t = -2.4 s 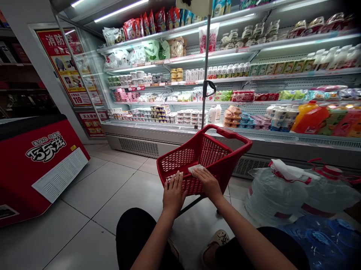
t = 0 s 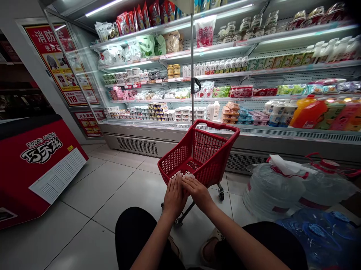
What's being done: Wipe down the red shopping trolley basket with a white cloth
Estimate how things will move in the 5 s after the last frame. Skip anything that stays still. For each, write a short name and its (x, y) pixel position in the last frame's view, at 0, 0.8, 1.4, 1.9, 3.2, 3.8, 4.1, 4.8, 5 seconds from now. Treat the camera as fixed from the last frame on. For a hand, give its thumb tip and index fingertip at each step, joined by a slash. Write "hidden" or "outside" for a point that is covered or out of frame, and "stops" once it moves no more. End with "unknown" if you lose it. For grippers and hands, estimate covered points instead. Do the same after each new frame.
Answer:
white cloth: (186, 177) (203, 162) (197, 180) (208, 176) (197, 178) (199, 178) (210, 178) (203, 176) (202, 178)
left hand: (186, 191)/(182, 175) (183, 185)/(188, 176) (184, 188)/(187, 176) (188, 184)/(189, 171) (187, 188)/(192, 173) (188, 190)/(195, 173) (183, 188)/(192, 173) (194, 196)/(196, 176) (190, 196)/(196, 176)
right hand: (189, 187)/(180, 181) (209, 169)/(200, 162) (206, 187)/(195, 181) (218, 186)/(206, 176) (207, 189)/(196, 181) (205, 190)/(195, 181) (222, 188)/(210, 180) (208, 187)/(199, 177) (206, 189)/(197, 180)

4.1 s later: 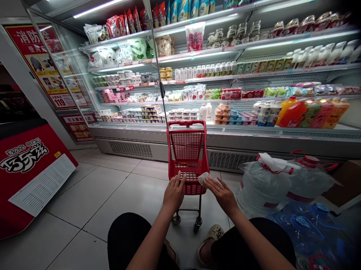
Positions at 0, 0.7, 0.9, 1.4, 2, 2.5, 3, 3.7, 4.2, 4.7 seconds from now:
red shopping trolley: (188, 160) (185, 159) (185, 160) (182, 160) (180, 161) stops
white cloth: (204, 178) (197, 178) (196, 180) (205, 175) (199, 177) (194, 182) (200, 177) (211, 173) (206, 175) (213, 174)
left hand: (178, 190)/(186, 174) (189, 198)/(190, 177) (185, 198)/(190, 177) (184, 198)/(193, 179) (181, 199)/(188, 179) (186, 201)/(193, 180) (190, 203)/(194, 180) (179, 191)/(189, 178) (192, 200)/(200, 181) (188, 188)/(197, 171)
right hand: (216, 188)/(204, 181) (202, 188)/(193, 179) (201, 190)/(191, 182) (207, 184)/(205, 173) (208, 184)/(198, 176) (197, 191)/(188, 183) (205, 187)/(197, 178) (216, 182)/(210, 172) (210, 184)/(202, 174) (221, 184)/(212, 173)

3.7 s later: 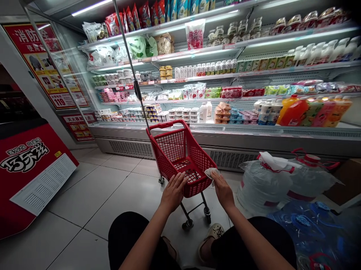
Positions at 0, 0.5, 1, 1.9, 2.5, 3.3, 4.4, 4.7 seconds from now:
red shopping trolley: (180, 160) (178, 161) (178, 161) (177, 162) (178, 162) (175, 163) stops
white cloth: (211, 173) (206, 174) (213, 173) (211, 176) (211, 178) (197, 169) (203, 168) (202, 167)
left hand: (178, 190)/(188, 177) (191, 200)/(199, 180) (187, 187)/(196, 171) (187, 186)/(195, 169) (183, 184)/(189, 167) (189, 186)/(190, 166) (181, 183)/(186, 166) (178, 183)/(183, 166)
right hand: (216, 182)/(210, 171) (210, 183)/(202, 173) (220, 183)/(212, 172) (218, 187)/(210, 176) (219, 187)/(209, 178) (203, 178)/(195, 169) (210, 178)/(202, 169) (209, 177)/(201, 167)

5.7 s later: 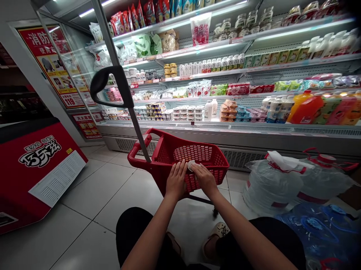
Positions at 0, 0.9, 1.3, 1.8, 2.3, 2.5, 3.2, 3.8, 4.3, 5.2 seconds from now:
red shopping trolley: (181, 165) (182, 166) (181, 166) (182, 166) (182, 166) (182, 166) (183, 165) (184, 163) (179, 160) (174, 161)
white cloth: (191, 166) (180, 166) (184, 165) (198, 167) (191, 166) (195, 167) (196, 166) (224, 168) (202, 170) (210, 172)
left hand: (182, 180)/(187, 163) (173, 178)/(175, 160) (174, 178)/(177, 160) (175, 180)/(179, 163) (176, 179)/(180, 164) (174, 180)/(179, 164) (177, 178)/(181, 163) (176, 176)/(181, 160) (190, 184)/(195, 167) (184, 186)/(188, 169)
right hand: (197, 173)/(189, 166) (188, 174)/(179, 166) (191, 174)/(182, 166) (206, 175)/(197, 167) (199, 176)/(190, 166) (203, 175)/(194, 167) (204, 176)/(195, 167) (232, 176)/(225, 167) (210, 180)/(200, 169) (216, 177)/(209, 173)

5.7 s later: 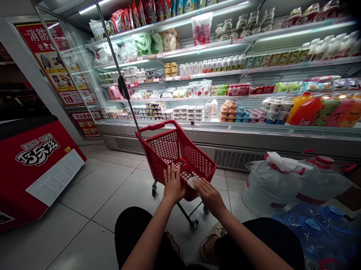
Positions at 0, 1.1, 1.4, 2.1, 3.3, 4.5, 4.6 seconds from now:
white cloth: (193, 181) (205, 176) (198, 177) (198, 169) (196, 173) (194, 164) (193, 165)
left hand: (183, 188)/(179, 167) (182, 193)/(181, 175) (186, 193)/(181, 172) (184, 202)/(188, 181) (185, 201)/(191, 182) (183, 201)/(186, 183) (180, 201)/(185, 183)
right hand: (201, 191)/(191, 182) (216, 182)/(204, 175) (206, 186)/(196, 178) (207, 171)/(195, 167) (204, 177)/(193, 172) (199, 165)/(192, 162) (199, 166)/(192, 164)

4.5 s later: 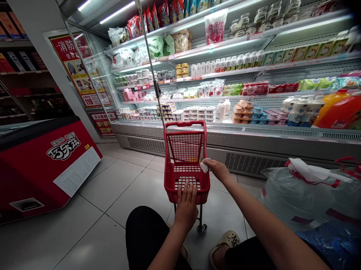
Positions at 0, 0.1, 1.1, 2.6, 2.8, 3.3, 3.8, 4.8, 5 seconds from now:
red shopping trolley: (186, 164) (185, 164) (195, 162) (198, 165) stops
white cloth: (204, 167) (204, 167) (193, 178) (207, 167) (213, 164) (201, 173) (203, 171) (231, 156) (222, 162)
left hand: (193, 204)/(197, 185) (190, 203)/(195, 185) (186, 188)/(185, 178) (188, 191)/(186, 175) (189, 191)/(187, 175) (187, 191)/(189, 175) (193, 187)/(192, 171) (200, 186)/(203, 169) (200, 185)/(203, 168)
right hand: (210, 167)/(202, 164) (210, 169)/(203, 166) (201, 180)/(192, 176) (214, 176)/(204, 166) (218, 171)/(208, 162) (208, 180)/(197, 171) (210, 177)/(199, 169) (240, 163)/(228, 153) (231, 169)/(219, 158)

